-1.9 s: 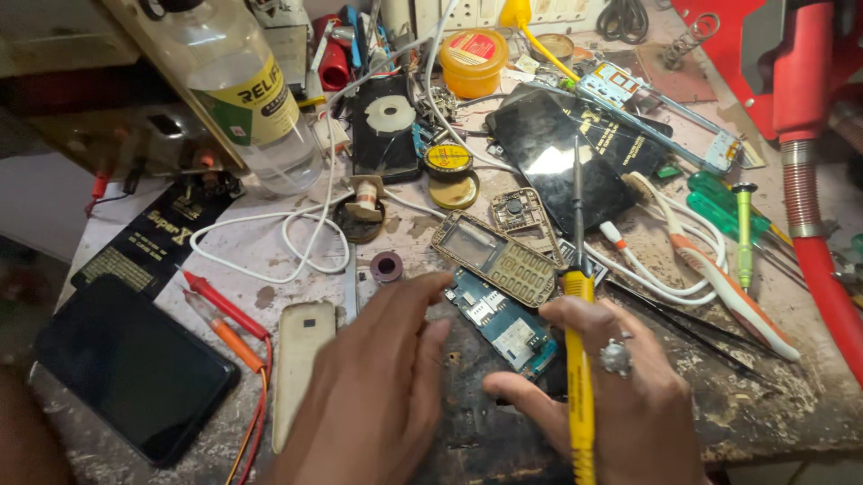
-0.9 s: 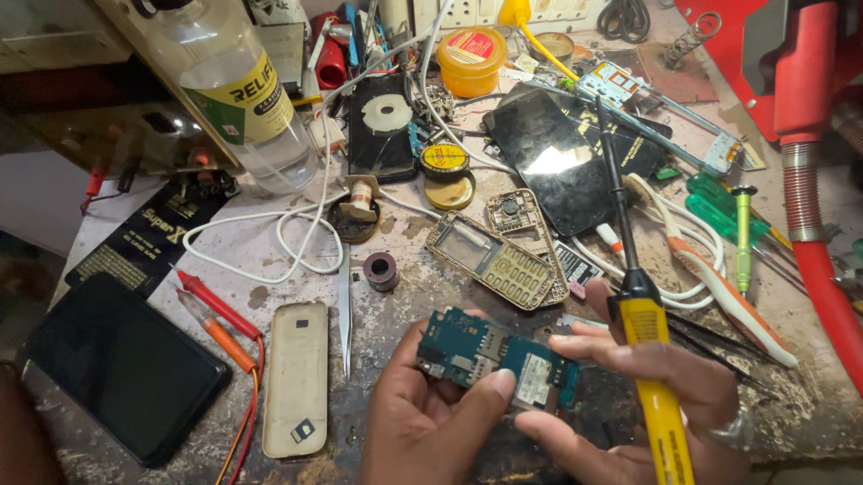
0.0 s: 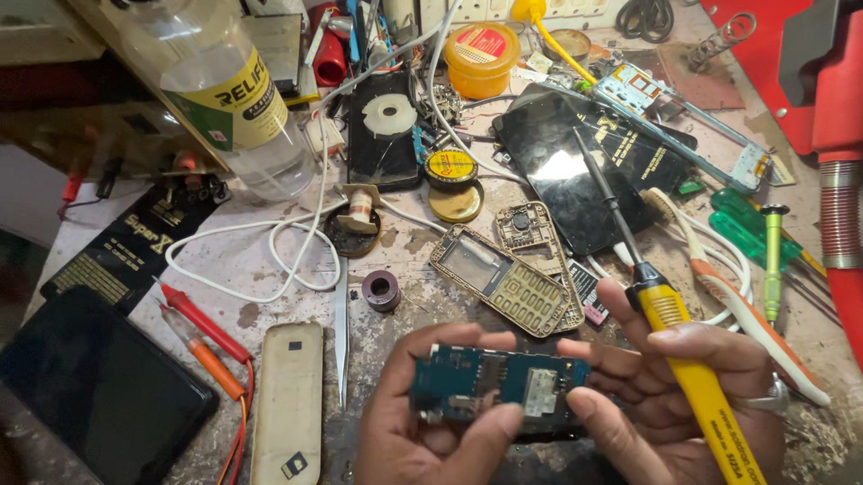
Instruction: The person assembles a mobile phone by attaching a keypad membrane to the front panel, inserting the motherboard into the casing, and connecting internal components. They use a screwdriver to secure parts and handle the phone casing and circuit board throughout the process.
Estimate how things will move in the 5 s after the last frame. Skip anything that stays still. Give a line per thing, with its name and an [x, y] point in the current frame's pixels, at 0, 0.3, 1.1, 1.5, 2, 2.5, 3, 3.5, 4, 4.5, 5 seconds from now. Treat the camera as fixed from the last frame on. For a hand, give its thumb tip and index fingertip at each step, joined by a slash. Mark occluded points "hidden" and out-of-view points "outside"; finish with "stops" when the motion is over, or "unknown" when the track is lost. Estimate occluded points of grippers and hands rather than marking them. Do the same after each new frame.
yellow soldering iron: [677, 330] [665, 329] [672, 330] [683, 334] [684, 335] [674, 334] [693, 349] [684, 345] outside outside outside
blue phone motherboard: [499, 385] [513, 411] [516, 420] [508, 415] [506, 410] [515, 426] [480, 391] [479, 381] [479, 396] [485, 387] [488, 388]
left hand: [513, 411]/[474, 332] [557, 458]/[512, 350] [546, 446]/[526, 385] [528, 437]/[508, 376] [535, 449]/[505, 369] [549, 473]/[513, 375] [523, 419]/[474, 355] [516, 413]/[474, 338] [515, 407]/[471, 347] [518, 398]/[474, 344] [521, 414]/[482, 344]
right hand: [593, 399]/[667, 338] [603, 393]/[665, 340] [607, 394]/[672, 337] [608, 397]/[672, 337] [616, 402]/[675, 344] [613, 398]/[668, 337] [682, 385]/[728, 333] [655, 371]/[710, 314] outside outside [641, 287]/[667, 197]

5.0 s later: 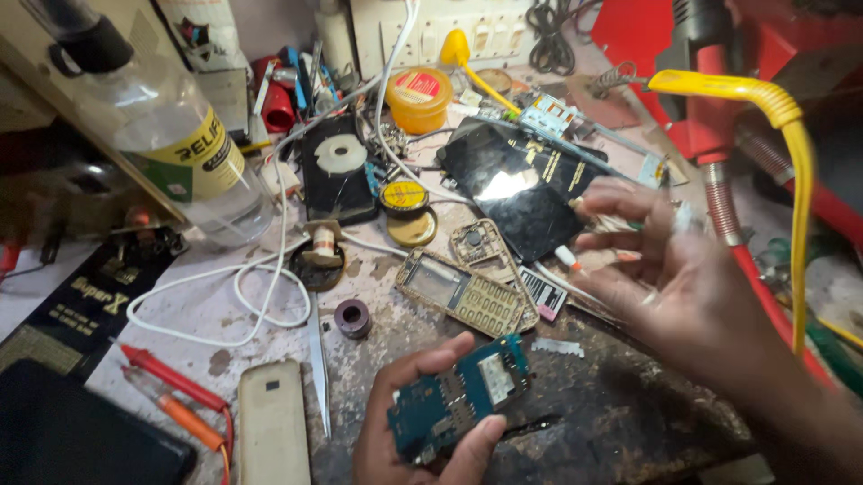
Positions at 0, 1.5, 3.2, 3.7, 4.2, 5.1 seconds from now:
blue phone motherboard: [458, 397] [522, 338] hidden hidden [555, 312] [529, 314]
phone front panel with keypad: [460, 294] [460, 294] [460, 290] [622, 423] [516, 347] [514, 319]
left hand: [492, 416]/[448, 357] [534, 380]/[527, 330] [411, 323]/[421, 207] [531, 344]/[560, 258] [457, 269]/[480, 251] [482, 305]/[498, 240]
right hand: [576, 282]/[585, 203] [566, 345]/[529, 333] unknown

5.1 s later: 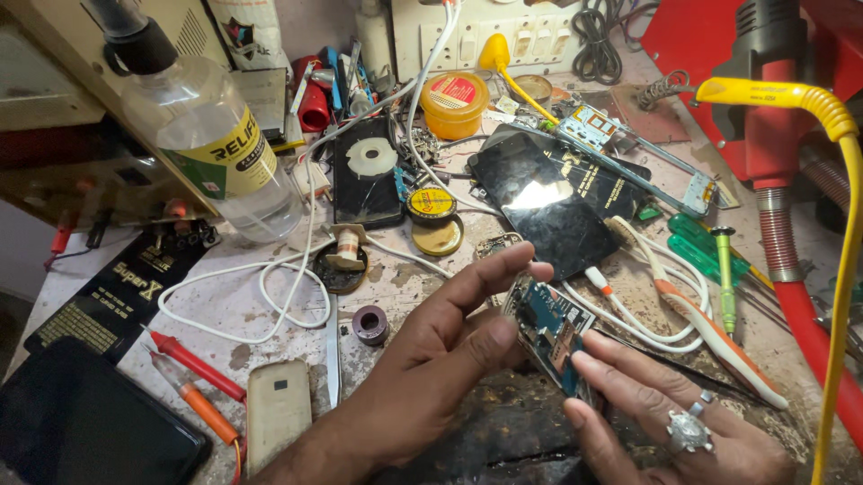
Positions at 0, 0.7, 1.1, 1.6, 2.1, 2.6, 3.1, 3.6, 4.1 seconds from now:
blue phone motherboard: [556, 337] [556, 342] [555, 342] [547, 348] [567, 357] [568, 353] [567, 359] [575, 355] [576, 370]
phone front panel with keypad: [539, 344] [548, 345] [548, 344] [543, 349] [566, 347] [567, 341] [567, 350] [575, 344] [575, 361]
left hand: [507, 325]/[528, 256] [527, 360]/[544, 278] [528, 355]/[546, 280] [516, 350]/[533, 294] [541, 355]/[552, 307] [547, 357]/[561, 329] [544, 366]/[567, 344] [543, 358]/[557, 329] [543, 379]/[566, 349]
right hand: [577, 407]/[586, 364] [580, 402]/[583, 364] [577, 397]/[580, 362] [565, 401]/[572, 365] [594, 382]/[586, 348] [596, 377]/[592, 341] [600, 379]/[595, 346] [600, 376]/[598, 344] [584, 379]/[594, 343]

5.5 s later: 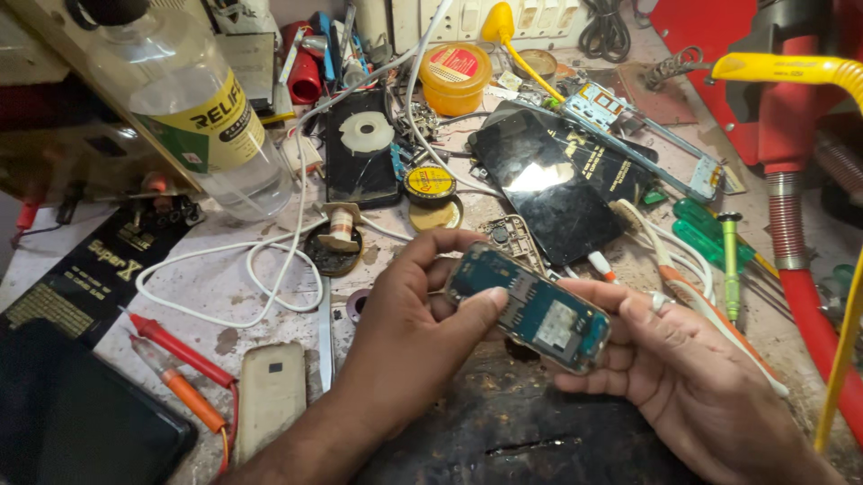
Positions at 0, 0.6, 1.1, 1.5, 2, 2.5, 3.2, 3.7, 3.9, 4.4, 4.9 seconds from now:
blue phone motherboard: [527, 307] [534, 348] [522, 310] [464, 269] [499, 315] [524, 330] [526, 320] [533, 328] [537, 324] [551, 327] [550, 368]
phone front panel with keypad: [526, 310] [534, 346] [522, 310] [465, 270] [500, 317] [523, 333] [523, 325] [528, 328] [528, 325] [529, 341] [533, 369]
beige phone rear housing frame: [512, 245] [512, 245] [512, 245] [512, 245] [615, 252] [642, 278] [573, 311] [559, 343] [560, 343] [564, 339] [582, 370]
left hand: [497, 298]/[485, 243] [532, 379]/[532, 350] [515, 339]/[510, 311] [466, 261]/[474, 234] [501, 309]/[497, 265] [516, 325]/[500, 275] [518, 298]/[506, 248] [519, 298]/[496, 222] [520, 299]/[498, 214] [557, 386]/[518, 206] [598, 481]/[579, 270]
right hand: [635, 316]/[566, 297] [586, 370]/[579, 298] [598, 330]/[587, 273] [526, 359]/[561, 287] [651, 328]/[701, 252] [684, 324]/[701, 285] [654, 378]/[594, 315] [622, 440]/[599, 372] [624, 437]/[605, 368] [615, 447]/[636, 331] [618, 445]/[636, 341]

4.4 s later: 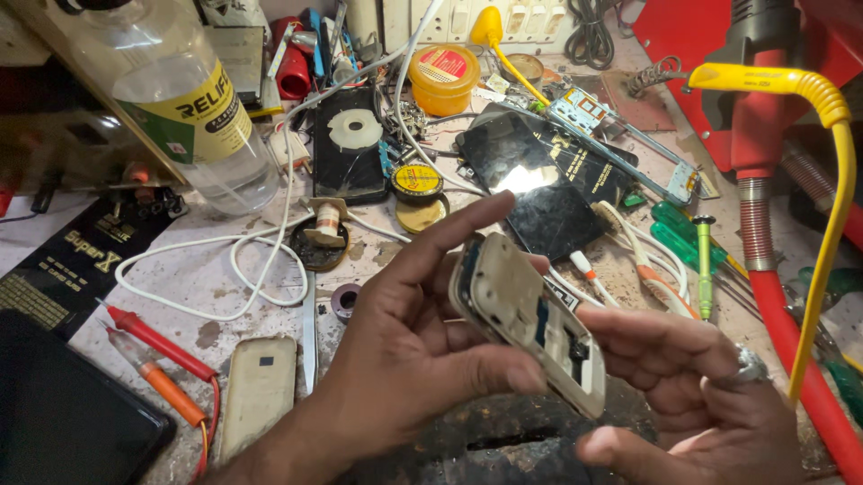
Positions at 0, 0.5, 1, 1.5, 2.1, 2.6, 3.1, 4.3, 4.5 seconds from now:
blue phone motherboard: [531, 323] [529, 363] [554, 395] [540, 393] [525, 394] [549, 342] [539, 339] [561, 362] [561, 362]
phone front panel with keypad: [510, 337] [512, 365] [536, 398] [527, 395] [511, 396] [536, 347] [535, 341] [561, 355] [561, 357]
beige phone rear housing frame: [535, 325] [555, 357] [573, 382] [571, 379] [573, 381] [549, 332] [547, 327] [579, 360] [580, 360]
left hand: [534, 378]/[501, 204] [571, 470]/[558, 267] [551, 451]/[565, 304] [576, 471]/[570, 304] [569, 472]/[561, 322] [554, 383]/[534, 269] [516, 340]/[524, 277] [529, 393]/[551, 344] [532, 398]/[550, 348]
right hand: [591, 441]/[613, 328] [594, 439]/[613, 339] [622, 435]/[633, 325] [606, 422]/[617, 331] [603, 436]/[620, 326] [585, 403]/[630, 322] [607, 406]/[639, 314] [633, 386]/[625, 350] [639, 386]/[626, 352]

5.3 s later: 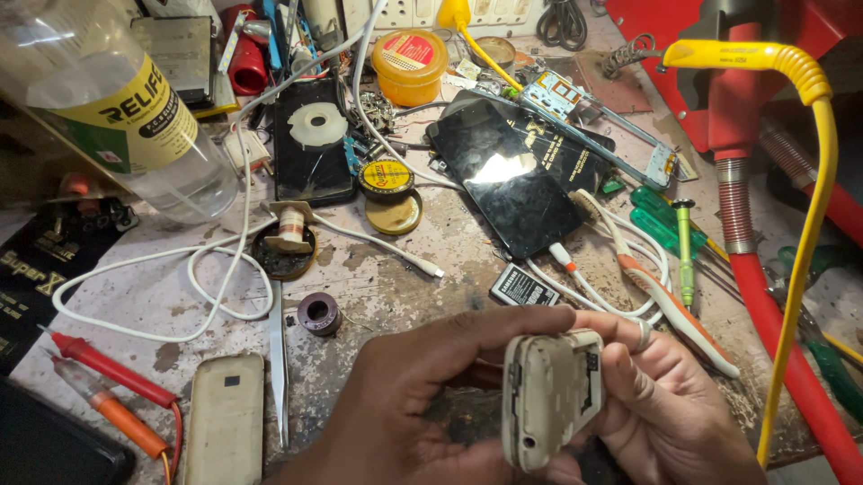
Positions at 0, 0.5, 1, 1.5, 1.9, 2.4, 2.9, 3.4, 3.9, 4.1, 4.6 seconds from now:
blue phone motherboard: [550, 391] [550, 398] [532, 372] [517, 336] [516, 344] [517, 346] [502, 334] [498, 345] [514, 360] [511, 360] [476, 362]
phone front panel with keypad: [512, 395] [523, 404] [493, 374] [512, 336] [512, 342] [514, 344] [499, 339] [498, 348] [514, 356] [511, 356] [476, 365]
beige phone rear housing frame: [560, 395] [557, 399] [536, 372] [514, 332] [514, 340] [516, 342] [504, 334] [571, 281] [559, 288] [559, 288] [596, 249]
left hand: [552, 458]/[558, 307] [544, 446]/[559, 324] [547, 435]/[539, 308] [493, 367]/[505, 284] [491, 343]/[505, 302] [492, 339]/[506, 300] [440, 274]/[486, 284] [486, 336]/[476, 300] [504, 363]/[487, 324] [502, 358]/[487, 322] [500, 399]/[474, 324]
right hand: [622, 351]/[570, 326] [610, 377]/[587, 316] [636, 353]/[625, 299] [594, 376]/[571, 320] [595, 367]/[567, 328] [594, 367]/[565, 324] [559, 391]/[593, 302] [602, 337]/[629, 304] [586, 383]/[576, 344] [592, 384]/[574, 341] [635, 313]/[636, 284]

